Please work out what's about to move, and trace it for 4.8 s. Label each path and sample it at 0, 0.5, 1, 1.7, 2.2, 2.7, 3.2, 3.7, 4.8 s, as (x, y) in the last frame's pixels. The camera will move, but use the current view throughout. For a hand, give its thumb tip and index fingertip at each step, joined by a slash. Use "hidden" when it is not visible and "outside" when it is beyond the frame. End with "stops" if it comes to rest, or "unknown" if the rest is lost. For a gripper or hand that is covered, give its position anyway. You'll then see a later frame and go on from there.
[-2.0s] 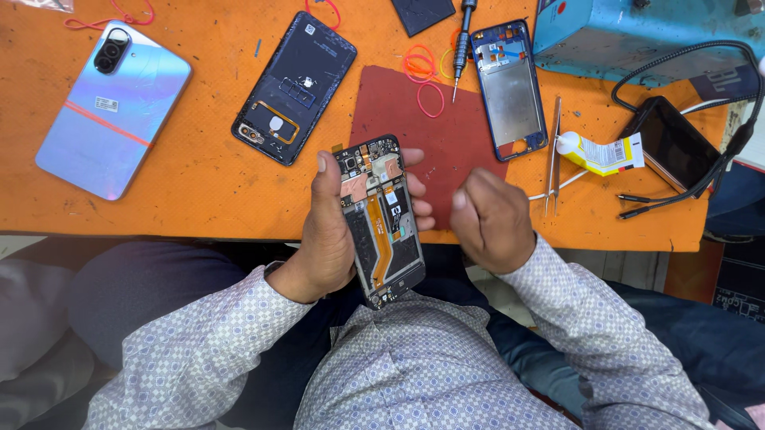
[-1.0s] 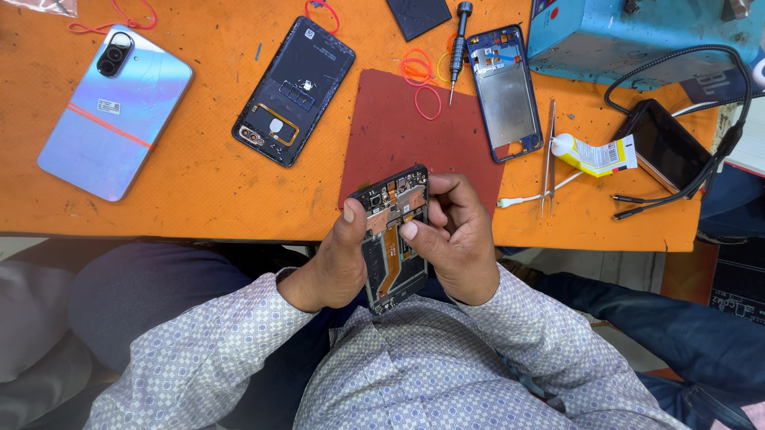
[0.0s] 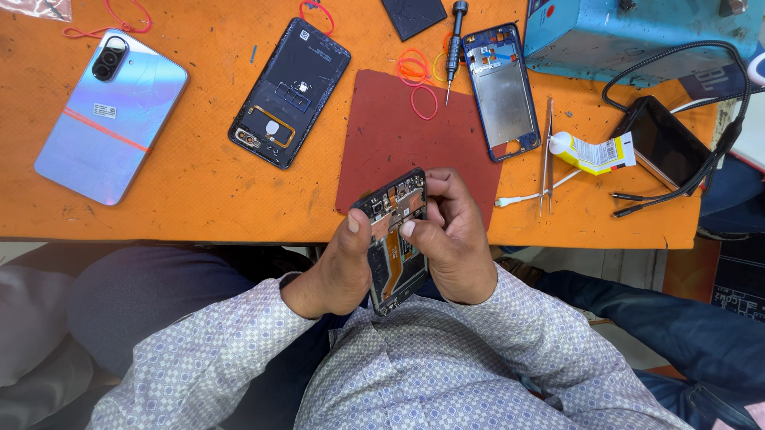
opened phone with black display: (392, 241) (384, 239) (383, 236) (389, 248) (361, 227) (346, 216) (309, 201) (253, 187) (326, 206)
black phone battery: (414, 14) (414, 14) (414, 14) (414, 14) (398, 0) (456, 18) (465, 137) (422, 149) (420, 197)
left hand: (348, 210)/(430, 221) (325, 188)/(424, 205) (332, 190)/(423, 193) (344, 202)/(425, 203) (287, 175)/(392, 163) (270, 177)/(375, 149) (210, 176)/(325, 126) (100, 179)/(260, 124) (251, 210)/(353, 142)
right hand: (408, 226)/(415, 184) (404, 230)/(407, 183) (400, 232)/(409, 181) (402, 229)/(402, 195) (394, 16)/outside (455, 31)/outside (472, 155)/(462, 119) (449, 192)/(430, 163) (429, 249)/(419, 180)

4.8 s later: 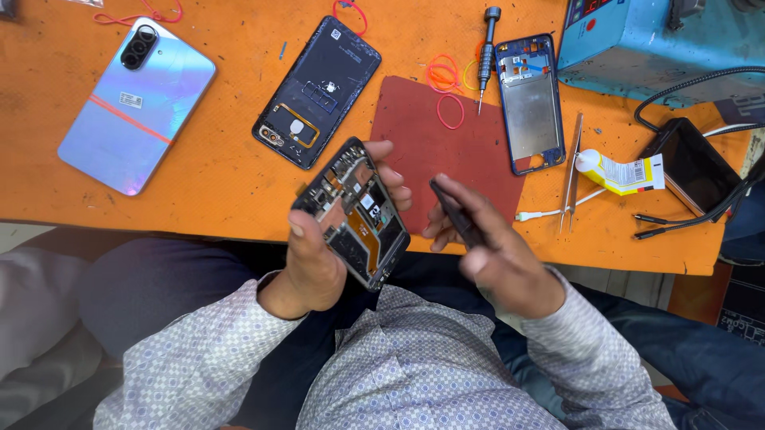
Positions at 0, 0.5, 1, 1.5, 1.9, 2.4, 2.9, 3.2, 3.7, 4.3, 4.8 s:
opened phone with black display: (354, 215) (360, 221) (361, 224) (369, 223) (369, 217) (371, 220) (369, 213) (385, 200) (375, 194) (373, 187) (372, 185)
black phone battery: (458, 217) (401, 254) (399, 255) (403, 252) (401, 244) (397, 244) (389, 236) (403, 222) (397, 212) (397, 201) (392, 197)
left hand: (283, 218)/(381, 150) (320, 254)/(399, 170) (322, 262)/(404, 172) (341, 260)/(407, 170) (310, 247)/(398, 157) (312, 236)/(399, 155) (381, 217)/(393, 137) (399, 206)/(408, 164) (393, 200)/(397, 161) (387, 188)/(386, 153) (375, 181)/(377, 156)
right hand: (450, 263)/(443, 192) (378, 286)/(401, 203) (379, 285)/(402, 205) (386, 288)/(400, 204) (376, 290)/(393, 217) (373, 290)/(390, 216) (428, 236)/(424, 189) (438, 228)/(437, 182) (438, 224)/(442, 211) (391, 323)/(415, 308) (413, 231)/(412, 221)

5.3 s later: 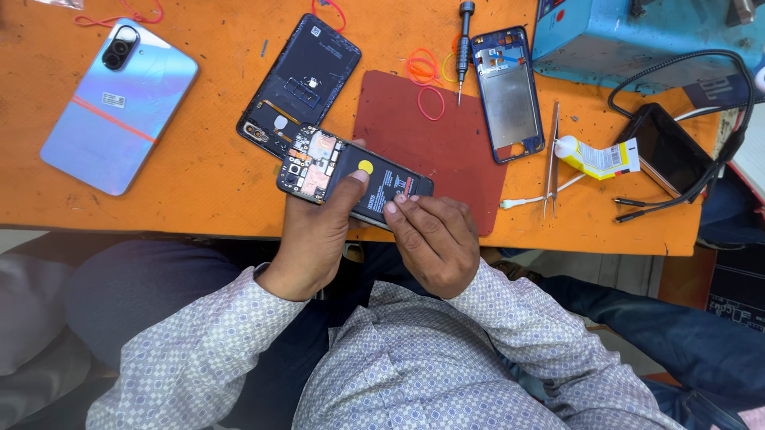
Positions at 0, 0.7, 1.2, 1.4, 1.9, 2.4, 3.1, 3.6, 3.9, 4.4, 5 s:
opened phone with black display: (355, 178) (380, 171) (382, 176) (369, 181) (354, 208) (363, 217) (354, 205) (354, 210) (343, 206) stops
black phone battery: (380, 188) hidden hidden hidden (361, 221) (371, 229) (364, 220) (364, 225) (354, 221) stops
blue phone mid-frame with metal plate: (508, 94) (508, 94) (508, 94) (508, 94) (508, 93) (435, 129) (409, 153) (427, 153) (462, 147) (466, 183) (439, 174)
small blue tape strip: (508, 61) (508, 61) (508, 61) (508, 61) (508, 61) hidden hidden hidden hidden (451, 144) (418, 135)
left hand: (358, 176)/(357, 144) (384, 186)/(397, 182) (387, 187)/(397, 183) (383, 194)/(369, 148) (365, 198)/(379, 158) (377, 210)/(390, 169) (366, 198)/(387, 155) (368, 211)/(389, 154) (351, 200)/(376, 150) (329, 179)/(381, 148) (285, 158)/(376, 144)
right hand: (395, 218)/(387, 202) (416, 210)/(405, 193) (414, 211)/(406, 192) (396, 227)/(402, 196) (493, 127)/(548, 76) (477, 164)/(465, 131) (438, 188)/(437, 167) (427, 204)/(450, 126) (471, 203)/(477, 140) (537, 215)/(439, 180) (492, 184)/(432, 164)

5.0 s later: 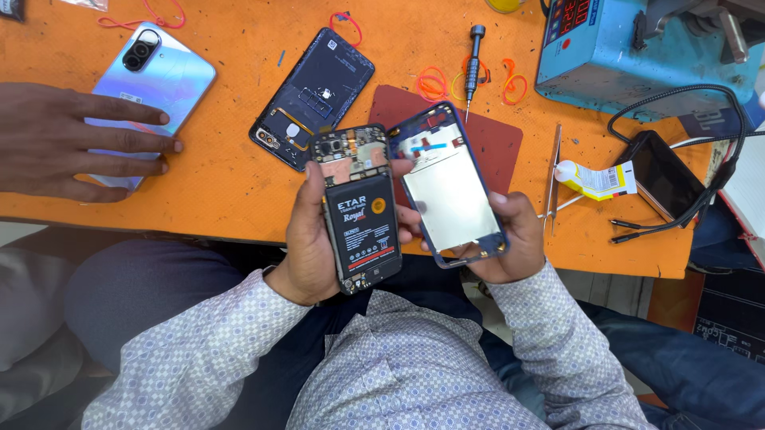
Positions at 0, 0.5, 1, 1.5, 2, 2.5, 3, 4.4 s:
opened phone with black display: (357, 209) (368, 207) (366, 207) (368, 206) (367, 208) (368, 208) (366, 207) (409, 189)
blue phone mid-frame with metal plate: (446, 185) (422, 187) stops
small blue tape strip: (428, 147) (421, 148) (414, 148) (412, 150) (419, 156) hidden hidden hidden
left hand: (300, 163)/(386, 154) (335, 169)/(396, 159) (330, 164)/(393, 156) (333, 161)/(395, 156) (333, 161)/(392, 156) (335, 159)/(394, 156) (332, 159)/(390, 156) (436, 233)/(444, 232)
right hand: (497, 197)/(438, 175) (431, 163)/(436, 142) (424, 161)/(430, 154) (423, 163)/(424, 147) (433, 175)/(435, 164) (424, 171)/(418, 156) (478, 138)/(481, 127) (449, 239)/(435, 219)

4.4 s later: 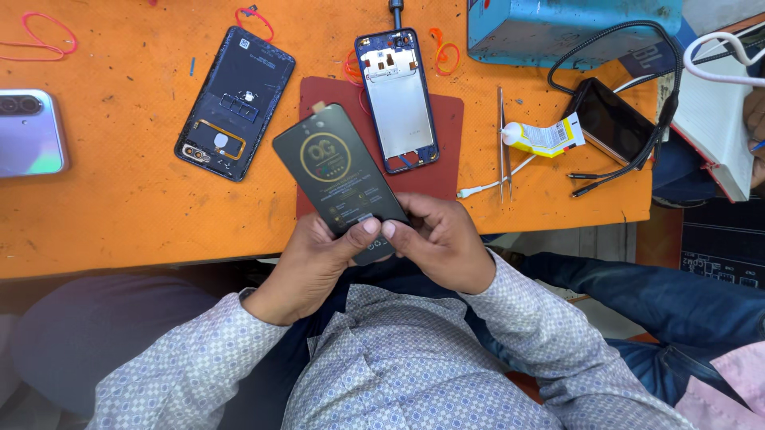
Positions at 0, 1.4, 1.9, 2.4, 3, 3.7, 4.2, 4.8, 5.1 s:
opened phone with black display: (341, 183) (365, 108) (366, 112) (363, 114) (364, 115) (379, 121) (383, 125) (395, 132) (400, 134)
white charging cable: (519, 168) (520, 152) (520, 153) (521, 154) (522, 157) (486, 183) (492, 184) (504, 179) (512, 175)
metal tweezers: (503, 146) (503, 146) (503, 146) (503, 146) (503, 146) (529, 82) (561, 105) stops
left hand: (372, 222)/(385, 220) (391, 130)/(398, 123) (398, 136)/(404, 129) (399, 137)/(406, 133) (407, 140)/(414, 145) (422, 155)/(429, 155) (423, 157)/(432, 162) (429, 166)/(437, 166) (436, 168)/(441, 167)
right hand: (389, 226)/(375, 209) (450, 178)/(447, 160) (440, 170)/(441, 158) (441, 168)/(441, 154) (438, 163)/(444, 152) (505, 136)/(522, 109) (523, 127)/(531, 118) (499, 194)/(506, 190) (509, 188)/(514, 192)

